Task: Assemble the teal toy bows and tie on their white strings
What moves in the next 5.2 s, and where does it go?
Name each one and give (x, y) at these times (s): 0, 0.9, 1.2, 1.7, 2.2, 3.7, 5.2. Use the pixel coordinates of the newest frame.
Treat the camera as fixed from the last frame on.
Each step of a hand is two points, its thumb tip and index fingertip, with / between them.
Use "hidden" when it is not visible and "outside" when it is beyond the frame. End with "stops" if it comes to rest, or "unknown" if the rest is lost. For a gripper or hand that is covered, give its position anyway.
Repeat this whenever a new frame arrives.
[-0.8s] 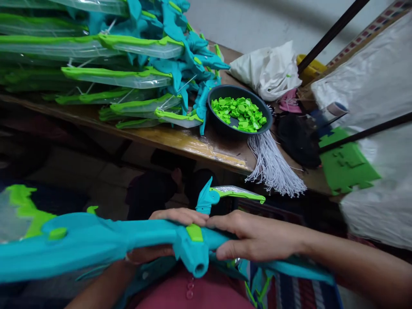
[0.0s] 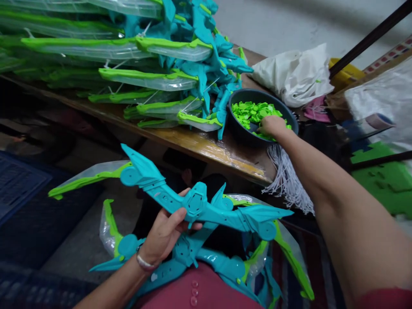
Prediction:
teal toy bow with green limbs: (195, 204) (200, 206) (202, 210) (204, 214) (210, 218) (182, 199) (189, 202)
small green plastic cap: hidden (207, 206) (209, 208) (211, 214) (217, 221) (181, 195) (189, 202)
left hand: (186, 207)/(186, 187) (197, 209)/(194, 188) (204, 215)/(199, 194) (209, 221)/(202, 199) (213, 230)/(206, 208) (181, 199)/(177, 188) (193, 196)/(189, 193)
right hand: (253, 126)/(263, 127) (211, 217)/(212, 218) (213, 217)/(211, 217) (216, 222)/(211, 223) (216, 221)/(214, 195) (207, 267)/(210, 244) (193, 198)/(192, 193)

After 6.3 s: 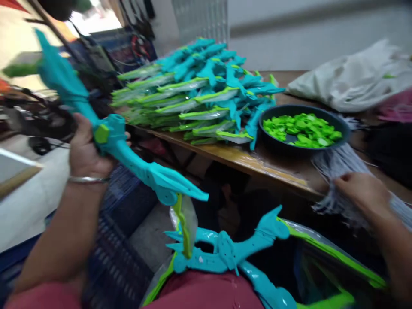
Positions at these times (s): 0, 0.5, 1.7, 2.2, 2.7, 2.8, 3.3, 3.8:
teal toy bow with green limbs: (109, 136) (170, 228) (199, 259) (175, 255) (183, 261) (184, 262) (185, 266) (188, 265)
small green plastic cap: (102, 134) (168, 227) (195, 261) (171, 258) hidden hidden hidden hidden
white string: hidden (319, 233) hidden (225, 225) (254, 227) (254, 219) (255, 233) (255, 232)
left hand: (76, 103)/(139, 127) (186, 207)/(196, 202) (218, 253)/(217, 251) (192, 250)/(200, 239) unknown
right hand: (330, 171)/(341, 183) (290, 221)/(288, 226) unknown

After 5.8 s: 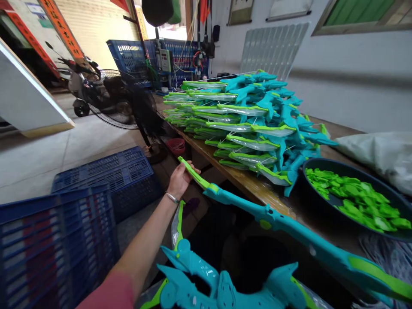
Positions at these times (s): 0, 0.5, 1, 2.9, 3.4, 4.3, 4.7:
teal toy bow with green limbs: (268, 218) (292, 245) (307, 291) (234, 246) (276, 266) (242, 248) (241, 246)
small green plastic cap: (265, 225) (294, 256) hidden hidden hidden hidden hidden
white string: hidden hidden hidden (297, 223) (308, 240) (317, 245) (312, 242)
left hand: (186, 160)/(191, 164) (165, 164)/(179, 166) (158, 194)/(191, 200) (200, 183)/(204, 175) (205, 185)/(207, 185) (205, 193)/(211, 200) (208, 187)/(211, 193)

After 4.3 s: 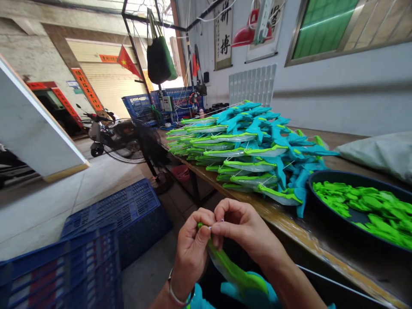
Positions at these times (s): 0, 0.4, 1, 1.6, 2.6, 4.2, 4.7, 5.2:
teal toy bow with green limbs: (251, 289) (248, 287) (236, 275) (235, 277) (239, 281) (296, 158) (257, 109) hidden
white string: (325, 278) (321, 274) (319, 268) (315, 271) (317, 272) hidden hidden hidden
left hand: (207, 225)/(213, 232) (209, 218)/(212, 224) (214, 214)/(215, 219) (212, 218)/(216, 223) (213, 215)/(217, 220) (162, 138)/(160, 145) (199, 96)/(197, 98) (213, 109)/(207, 104)
right hand: (209, 227)/(220, 224) (213, 224)/(217, 233) (224, 218)/(219, 228) (220, 219)/(214, 223) (217, 222)/(214, 221) unknown

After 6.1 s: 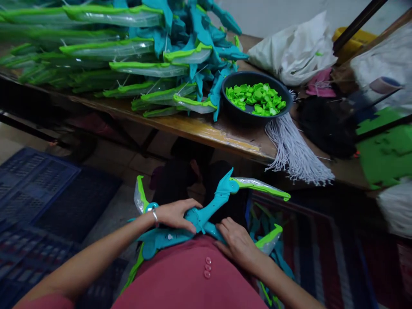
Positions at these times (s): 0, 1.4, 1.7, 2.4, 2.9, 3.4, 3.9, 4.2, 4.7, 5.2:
teal toy bow with green limbs: (195, 221) (151, 188) (145, 178) (155, 173) (176, 185) (180, 225) (182, 228) (177, 236) (175, 246) (177, 249)
small green plastic cap: hidden hidden hidden (212, 162) (191, 195) (180, 227) (179, 223) (177, 232) (176, 241) (179, 247)
left hand: (197, 236)/(204, 209) (150, 200)/(153, 166) (147, 188)/(148, 159) (156, 179)/(159, 157) (178, 192)/(178, 181) (178, 228)/(182, 217) (177, 227)/(183, 222) (173, 231)/(179, 229) (168, 242)/(175, 237) (179, 253)/(177, 243)
right hand: (215, 241)/(216, 233) (251, 105)/(256, 102) unknown

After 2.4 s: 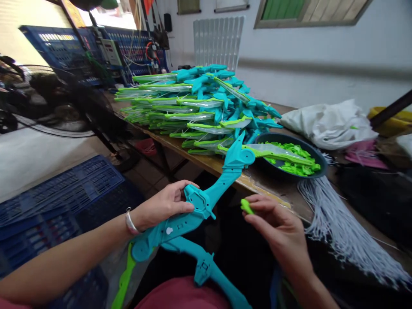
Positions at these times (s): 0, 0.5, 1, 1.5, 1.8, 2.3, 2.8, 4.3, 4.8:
teal toy bow with green limbs: (198, 203) (212, 219) (205, 263) (204, 268) (199, 275) (195, 286) (195, 293) hidden hidden
small green plastic cap: (247, 207) (226, 233) (205, 265) (203, 260) (199, 269) (197, 281) (197, 290) hidden hidden
left hand: (199, 208)/(201, 189) (215, 226)/(212, 215) (205, 264)/(207, 255) (200, 265)/(204, 262) (196, 267)/(200, 269) (190, 278)/(195, 276) (196, 298)/(194, 286) unknown
right hand: (248, 214)/(251, 209) (233, 238)/(231, 237) (220, 268)/(210, 271) (215, 262)/(209, 267) (213, 273)/(204, 274) (209, 285)/(207, 290) (207, 296)/(201, 294) (306, 167)/(299, 164) (281, 163)/(285, 165)

